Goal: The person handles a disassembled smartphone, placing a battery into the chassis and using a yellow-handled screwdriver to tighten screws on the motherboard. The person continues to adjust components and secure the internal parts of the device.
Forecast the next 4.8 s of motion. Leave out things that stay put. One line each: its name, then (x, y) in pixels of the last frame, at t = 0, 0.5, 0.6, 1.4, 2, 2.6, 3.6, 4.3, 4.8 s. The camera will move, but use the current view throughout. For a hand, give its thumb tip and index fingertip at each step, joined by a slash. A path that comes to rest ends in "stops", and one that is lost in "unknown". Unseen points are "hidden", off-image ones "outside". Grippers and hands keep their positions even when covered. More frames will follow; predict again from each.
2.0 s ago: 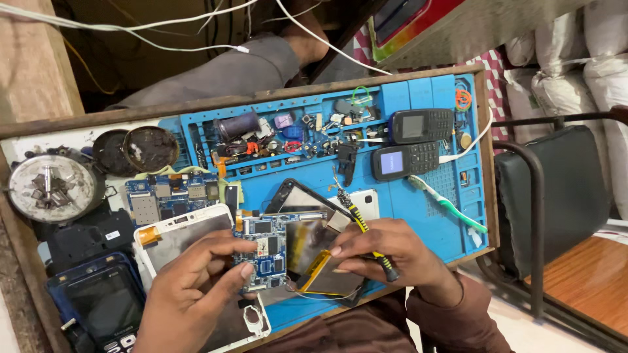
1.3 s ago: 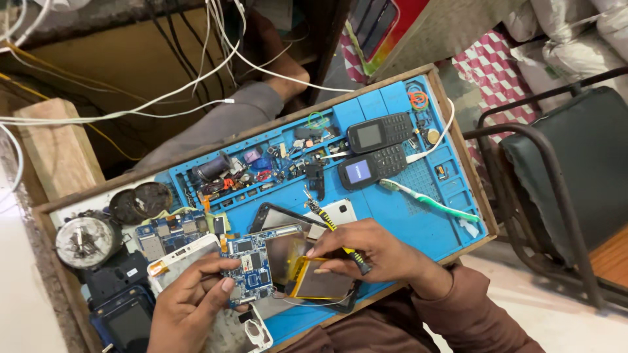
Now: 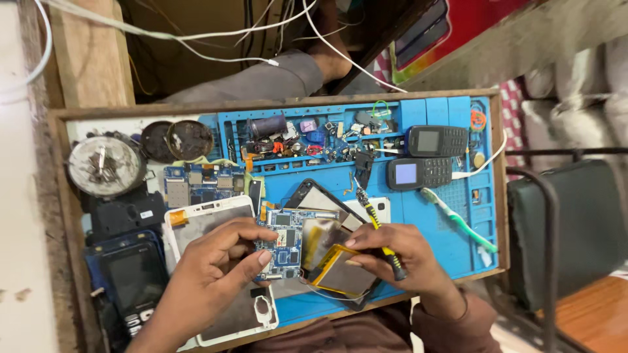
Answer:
blue circuit board with a long narrow arm: (282, 243) (282, 242) (280, 240) (271, 237) (241, 236) (185, 223) (254, 249) (248, 243) (259, 233)
flat silver battery with yellow edges: (343, 273) (342, 268) (343, 268) (348, 269) (318, 273) (296, 258) (329, 264) (307, 257) (332, 254)
yellow and black screwdriver: (378, 227) (377, 223) (376, 224) (377, 225) (366, 234) (354, 231) (385, 244) (360, 259) (420, 255)
left hand: (266, 257)/(272, 241) (268, 252)/(273, 239) (266, 251)/(273, 238) (251, 262)/(252, 237) (230, 256)/(209, 202) (170, 248)/(125, 199) (252, 262)/(228, 214) (249, 252)/(229, 221) (301, 267)/(304, 245)
right hand: (354, 263)/(355, 244) (354, 260)/(354, 241) (352, 259)/(352, 240) (353, 255)/(353, 234) (336, 260)/(343, 247) (323, 250)/(335, 232) (350, 258)/(360, 249) (327, 269)/(328, 267) (389, 254)/(395, 248)

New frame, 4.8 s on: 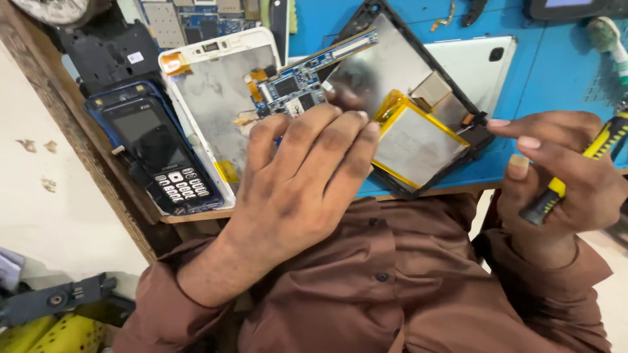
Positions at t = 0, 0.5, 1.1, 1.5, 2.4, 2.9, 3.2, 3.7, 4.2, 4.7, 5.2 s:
blue circuit board with a long narrow arm: (291, 96) (307, 89) (361, 98) (350, 108) (226, 199) (268, 249) (309, 265) (355, 158) (375, 139) (355, 182) (364, 183)
flat silver battery with yellow edges: (414, 144) (446, 147) (464, 153) (459, 158) (31, 138) (196, 162) (301, 168) (469, 207) (487, 164) (479, 147) (464, 149)
yellow and black screwdriver: (584, 162) (617, 126) (604, 122) (605, 126) (473, 195) (490, 201) (513, 214) (516, 171) (551, 147) (565, 141) (581, 134)
left hand: (357, 157)/(367, 125) (399, 179)/(434, 95) (431, 175)/(434, 122) (432, 186)/(416, 119) (20, 250)/(149, 107) (136, 276)/(278, 155) (233, 261)/(322, 140) (454, 268)/(432, 185) (430, 232)/(420, 177) (338, 180)/(309, 155) (366, 185)/(340, 149)
right hand: (515, 149)/(531, 140) (554, 131)/(568, 121) (542, 116)/(555, 115) (538, 126)/(555, 124) (427, 178)/(426, 165) (445, 186)/(456, 151) (454, 206)/(470, 158) (530, 219)/(499, 173) (528, 157)/(525, 145) (522, 146)/(521, 135) (521, 139)/(546, 127)

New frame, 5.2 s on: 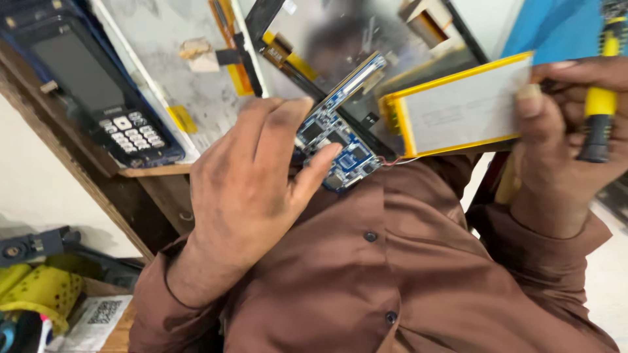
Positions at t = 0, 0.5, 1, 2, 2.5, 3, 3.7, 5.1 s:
blue circuit board with a long narrow arm: (336, 145) (346, 151) (326, 123) (308, 131) (312, 146) (312, 103) (208, 37) (433, 26)
flat silver battery with yellow edges: (459, 108) (447, 94) (463, 91) (481, 103) (472, 107) (451, 103) (305, 73) (490, 76)
yellow and black screwdriver: (603, 88) (587, 72) (608, 65) (597, 135) (602, 106) outside (413, 209) (592, 88)
left hand: (339, 148)/(305, 99) (329, 144)/(315, 115) (302, 105)/(289, 79) (272, 88)/(280, 66) (297, 130)/(309, 87) (289, 90)/(304, 55) (251, 61)/outside (210, 64)/outside
right hand: (529, 95)/(560, 80) (494, 114)/(553, 69) (504, 113)/(573, 60) (549, 107)/(565, 101) (520, 105)/(557, 99) (513, 143)/(560, 167) (335, 157)/(325, 191) (502, 94)/(550, 62)

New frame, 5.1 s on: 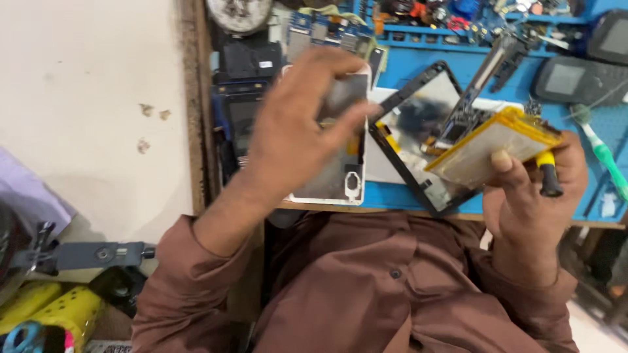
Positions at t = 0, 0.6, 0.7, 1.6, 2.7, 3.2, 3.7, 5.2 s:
blue circuit board with a long narrow arm: (461, 123) (425, 142) (417, 144) (437, 126) (420, 138) (422, 142) (436, 176) (445, 102)
flat silver battery with yellow edges: (493, 149) (460, 168) (454, 172) (501, 182) (480, 176) (494, 177) (504, 218) (457, 155)
yellow and black screwdriver: (545, 157) (511, 167) (505, 172) (570, 167) (549, 168) (569, 175) (610, 261) (501, 193)
left hand: (370, 116)/(353, 77) (415, 173)/(404, 136) (412, 167)/(403, 141) (387, 142)/(400, 123) (394, 139)/(400, 104) (396, 146)/(409, 112) (403, 175)/(423, 168) (408, 141)/(448, 94)
right hand: (501, 156)/(522, 146) (482, 175)/(490, 154) (479, 177)/(484, 157) (543, 182)/(555, 167) (515, 167)/(524, 158) (522, 178)/(549, 173) (544, 259)/(552, 245) (443, 195)/(464, 180)

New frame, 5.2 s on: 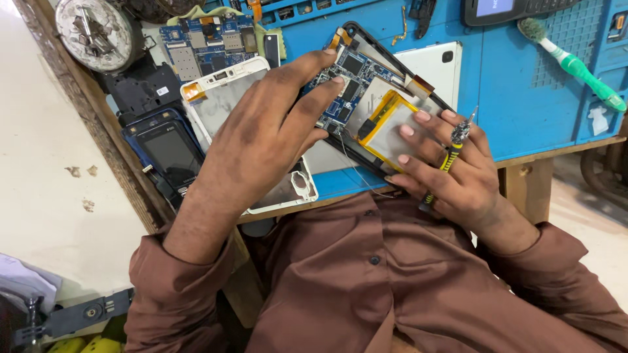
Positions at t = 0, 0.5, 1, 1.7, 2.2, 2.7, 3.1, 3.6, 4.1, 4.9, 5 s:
blue circuit board with a long narrow arm: (343, 88) (347, 91) (342, 93) (334, 99) (330, 100) (325, 100) (325, 99) (322, 96) (316, 95) (329, 97) (332, 109)
flat silver battery with yellow edges: (394, 130) (396, 132) (395, 129) (412, 145) stops
yellow and black screwdriver: (448, 162) (458, 162) (463, 153) (421, 108) (441, 101) (427, 97) (441, 89) (421, 92) (424, 94) (438, 7) (435, 2)
left hand: (325, 138)/(336, 83) (325, 145)/(338, 78) (330, 143)/(334, 65) (322, 143)/(321, 79) (306, 118)/(311, 82) (307, 112)/(312, 71) (307, 112)/(313, 69) (303, 114)/(308, 67) (299, 108)/(303, 65) (311, 131)/(321, 61) (317, 128)/(332, 69)
right hand: (391, 177)/(404, 158) (404, 170)/(420, 160) (407, 172)/(423, 156) (374, 123)/(381, 122) (384, 113)/(394, 116) (385, 115)/(387, 116) (390, 111)/(396, 114) (374, 108)/(389, 115) (375, 107)/(383, 119) (378, 66)/(404, 37) (371, 76)/(400, 34)

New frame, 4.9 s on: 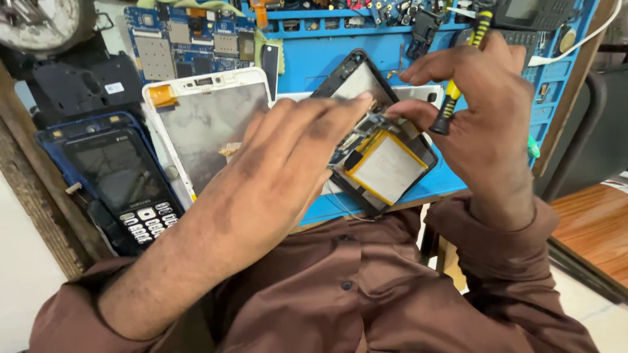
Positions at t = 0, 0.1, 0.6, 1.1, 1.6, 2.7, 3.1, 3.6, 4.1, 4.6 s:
blue circuit board with a long narrow arm: (355, 137) (359, 152) (364, 169) (363, 160) (372, 151) stops
yellow and black screwdriver: (465, 67) (461, 60) (451, 59) (468, 61) (550, 134) (536, 178) (517, 171) (525, 171) (538, 165) (530, 160)
left hand: (321, 168)/(361, 99) (331, 167)/(372, 110) (338, 191)/(365, 149) (340, 179)/(367, 120) (352, 175)/(380, 104) (345, 158)/(358, 102) (348, 162)/(363, 100) (346, 164)/(365, 104) (347, 164)/(368, 104) (348, 168)/(372, 107)
right hand: (390, 106)/(423, 85) (380, 114)/(419, 81) (391, 104)/(422, 81) (417, 90)/(431, 82) (491, 148)/(507, 140) (490, 178)/(509, 175) (468, 164)/(490, 169) (485, 163)/(497, 169) (490, 160)/(509, 170) (488, 159)/(498, 164)

